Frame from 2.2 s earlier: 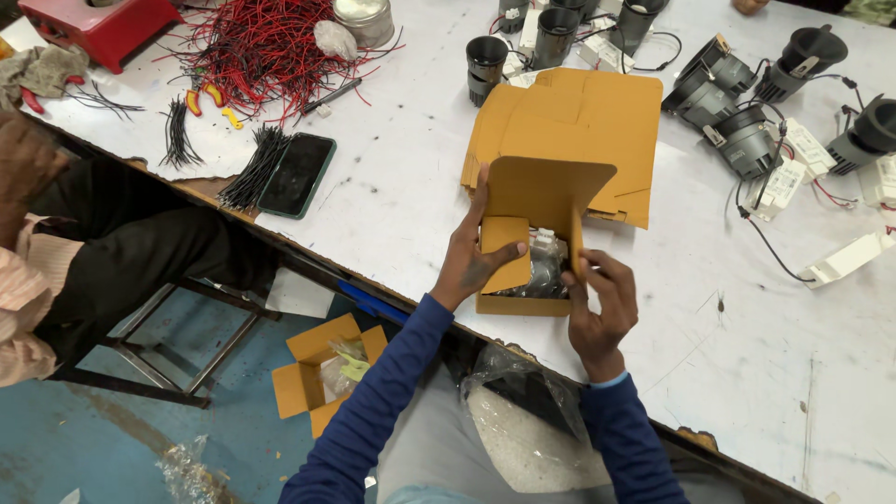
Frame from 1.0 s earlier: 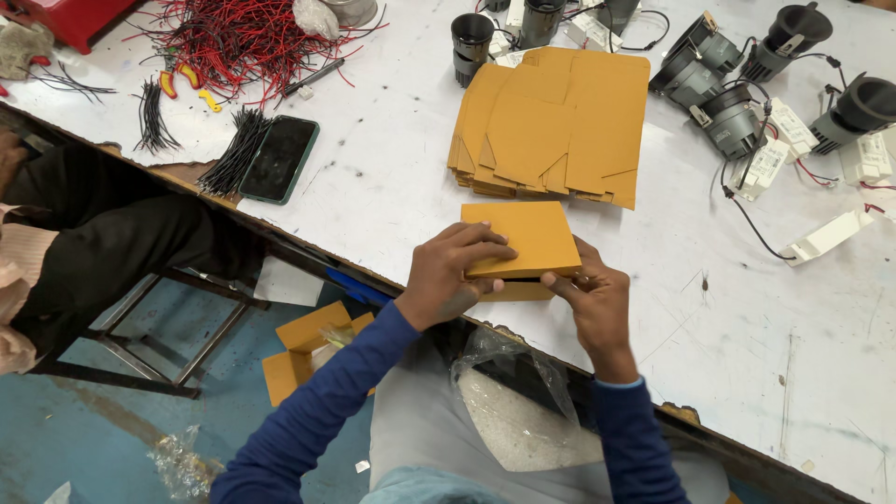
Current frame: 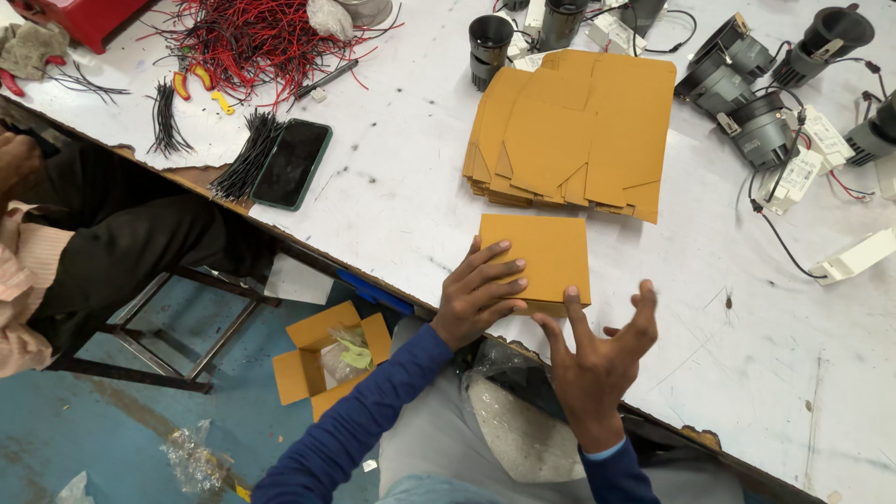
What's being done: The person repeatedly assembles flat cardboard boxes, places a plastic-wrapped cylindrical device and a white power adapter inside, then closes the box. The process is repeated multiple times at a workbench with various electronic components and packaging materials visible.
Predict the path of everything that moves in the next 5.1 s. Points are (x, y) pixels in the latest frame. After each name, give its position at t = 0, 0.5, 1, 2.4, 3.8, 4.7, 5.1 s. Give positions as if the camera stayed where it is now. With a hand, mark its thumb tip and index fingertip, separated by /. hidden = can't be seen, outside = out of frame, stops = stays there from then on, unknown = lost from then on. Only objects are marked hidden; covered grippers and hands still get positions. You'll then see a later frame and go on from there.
brown cardboard box: (533, 263) (532, 268) (638, 347) outside hidden hidden hidden
brown folding cardboard box: (588, 129) (588, 129) (588, 129) (588, 129) hidden (579, 154) (595, 128)
left hand: (522, 306)/(523, 283) (504, 285)/(495, 214) (553, 277)/(563, 260) (501, 267)/(502, 269) (522, 281)/(514, 275) (517, 253)/(490, 207) (518, 254)/(498, 209)
right hand: (534, 317)/(568, 292) (524, 326)/(574, 306) (616, 391)/(669, 323) outside (505, 435)/(500, 424) (556, 196)/(609, 159) (604, 194)/(638, 194)

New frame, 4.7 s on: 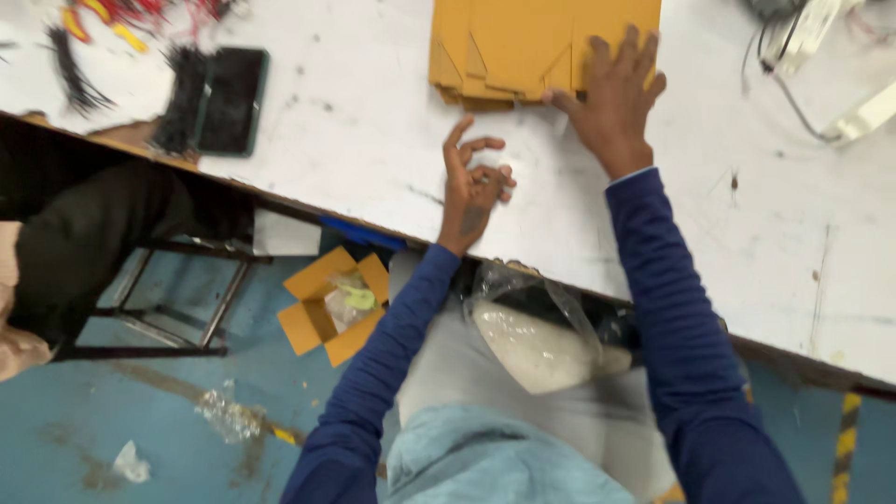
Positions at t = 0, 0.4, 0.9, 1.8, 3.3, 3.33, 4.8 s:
brown folding cardboard box: (563, 35) outside outside outside (557, 344) (558, 344) (550, 406)
left hand: (506, 167)/(469, 118) (508, 167)/(478, 119) (507, 172)/(479, 122) (574, 217)/(550, 114) (488, 300)/(502, 237) (490, 301)/(503, 239) (532, 404)/(537, 368)
right hand: (542, 94)/(599, 36) (595, 83)/(634, 76) (797, 69)/(803, 49) outside (619, 342)/(657, 270) (617, 342)/(657, 272) (557, 398)/(574, 372)

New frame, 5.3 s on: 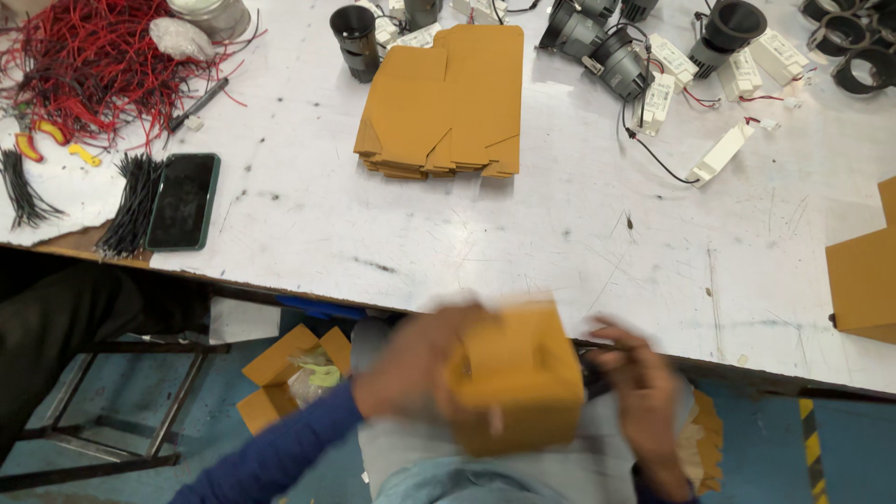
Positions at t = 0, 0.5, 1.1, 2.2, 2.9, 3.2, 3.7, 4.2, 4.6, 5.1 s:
brown folding cardboard box: (512, 378) (470, 196) (488, 209) (522, 220) (517, 229) (520, 186) stops
black cylindrical spotlight: (619, 66) (619, 66) (619, 66) (619, 66) (619, 66) (619, 66) (619, 66) (619, 66) (621, 137) (606, 251)
white power adapter: (721, 154) (721, 154) (721, 154) (721, 154) (721, 154) (721, 154) (721, 154) (721, 154) (689, 195) (711, 262)
small clear plastic bag: hidden hidden hidden hidden (493, 383) (581, 447) (562, 415) (540, 300) (531, 296) (531, 300)
left hand: (487, 414)/(497, 322) (393, 238)/(406, 222) (467, 285)/(418, 191) (500, 259)/(459, 199) (487, 258)/(446, 212) (526, 429)/(505, 362) (476, 340)/(494, 329) (540, 293)/(523, 273) (524, 281)/(522, 259) (521, 280)/(522, 268)
right hand: (608, 353)/(601, 332) (561, 320)/(576, 280) (477, 234)/(464, 220) (487, 390)/(483, 386) (506, 386)/(517, 392) (567, 405)/(560, 403) (582, 359)/(574, 338) (623, 187)/(657, 159) (654, 266)/(657, 256) (613, 283)/(614, 203)

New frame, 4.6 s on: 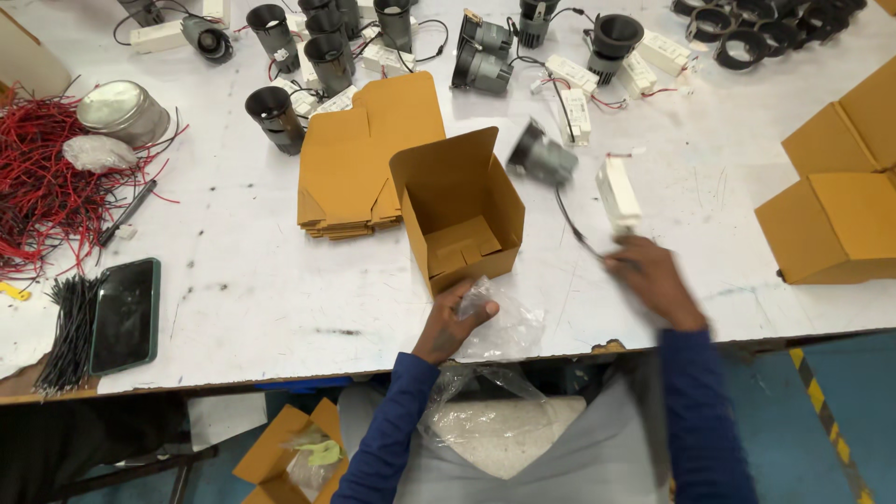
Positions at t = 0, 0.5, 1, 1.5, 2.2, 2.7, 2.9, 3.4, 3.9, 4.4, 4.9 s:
black cylindrical spotlight: (543, 155) (555, 264) (555, 279) (574, 285) stops
white power adapter: (619, 193) (644, 254) stops
small clear plastic bag: (501, 322) (502, 326) (509, 344) (578, 411) (606, 402) (594, 303) (595, 292) (603, 295) (597, 307) (580, 301) (581, 283)
left hand: (491, 309)/(485, 288) (488, 309)/(487, 297) (494, 306)/(490, 302) (558, 339)/(548, 323) (554, 357)/(550, 357) (548, 271)/(538, 274) (542, 254)/(535, 261) (546, 261)/(543, 263) (546, 276)/(542, 272) (526, 302)/(529, 280) (533, 358)/(521, 305)
right hand: (610, 264)/(610, 253) (576, 290)/(555, 216) (537, 311)/(547, 267) (573, 367)/(570, 367) (621, 357)/(601, 353) (593, 256)/(604, 249) (599, 248)/(601, 252) (629, 264)/(615, 253) (598, 295)/(591, 275) (636, 287)/(623, 272) (564, 323)/(574, 297)

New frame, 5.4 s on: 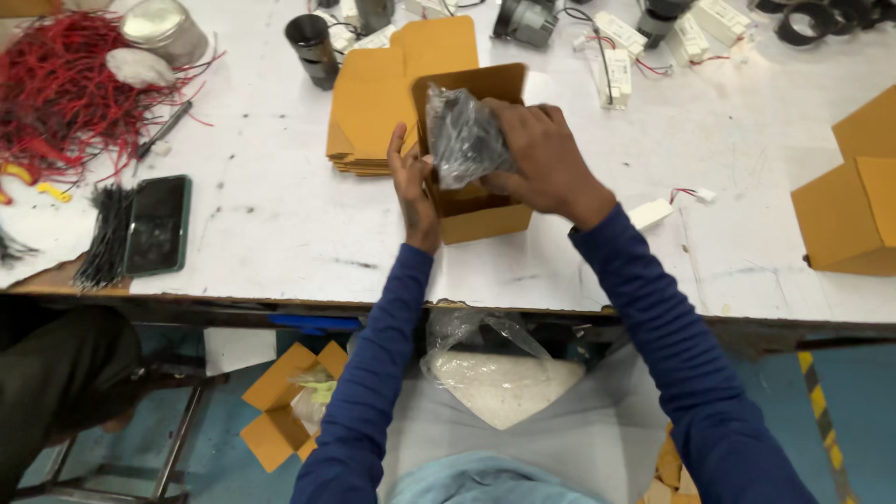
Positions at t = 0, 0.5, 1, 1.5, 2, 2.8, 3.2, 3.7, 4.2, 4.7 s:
brown folding cardboard box: (476, 168) (503, 170) (498, 164) (498, 164) (504, 170) (504, 171) (502, 168) (522, 191) (527, 192) (529, 193)
black cylindrical spotlight: (469, 137) (485, 196) (493, 196) (502, 197) (472, 193) hidden hidden hidden (531, 220) hidden
white power adapter: (647, 216) (652, 211) (628, 232) (674, 117) hidden hidden hidden (489, 181) (519, 189) (506, 186)
small clear plastic bag: (462, 136) (483, 196) (496, 196) (510, 197) hidden hidden hidden hidden (533, 222) hidden
left hand: (425, 158)/(405, 122) (445, 158)/(432, 124) (523, 222)/(523, 181) (492, 221)/(493, 195) (495, 237)/(497, 238) (495, 241)/(497, 243) (491, 239)/(493, 234) (516, 237)/(505, 213) (537, 236)/(517, 216) (521, 244)/(521, 220)
right hand: (477, 180)/(486, 96) (504, 190)/(500, 188) (642, 180)/(663, 176) (674, 150)/(776, 110) (473, 179)/(467, 175) (481, 184)/(469, 174) (485, 194)/(479, 188) (519, 214)/(505, 192) (584, 235)/(567, 232) (530, 214)/(531, 215)

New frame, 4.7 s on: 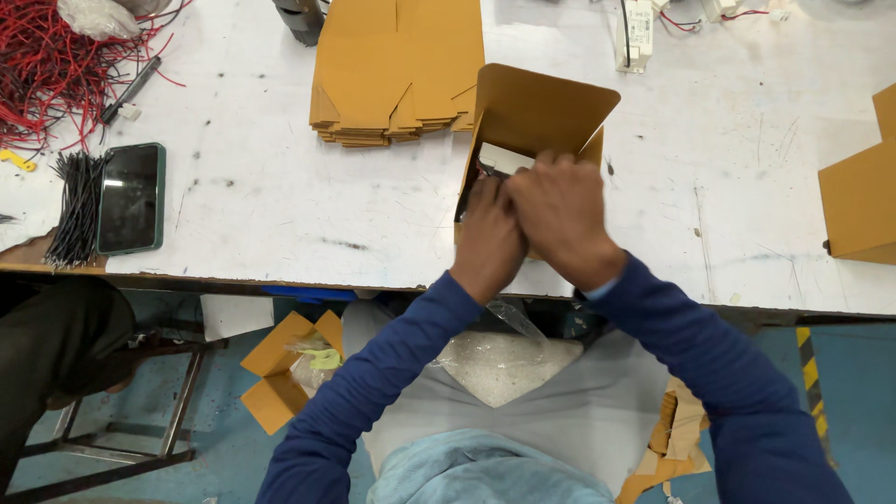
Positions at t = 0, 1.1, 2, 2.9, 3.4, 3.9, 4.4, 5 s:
brown folding cardboard box: (532, 175) (513, 171) (513, 170) (493, 175) (478, 183) (496, 186) (507, 204) (505, 180)
left hand: (522, 223)/(522, 198) (528, 216)/(523, 209) (531, 214)/(527, 182) (551, 195)/(518, 104) (488, 187)/(484, 157) (493, 198)/(455, 136) (485, 253)/(495, 217) (476, 244)/(491, 217)
right hand: (532, 191)/(534, 193) (558, 204)/(572, 165) (562, 208)/(579, 168) (551, 193)/(555, 158) (527, 203)/(522, 182) (549, 224)/(516, 199) (532, 228)/(526, 214) (521, 221)/(554, 190)

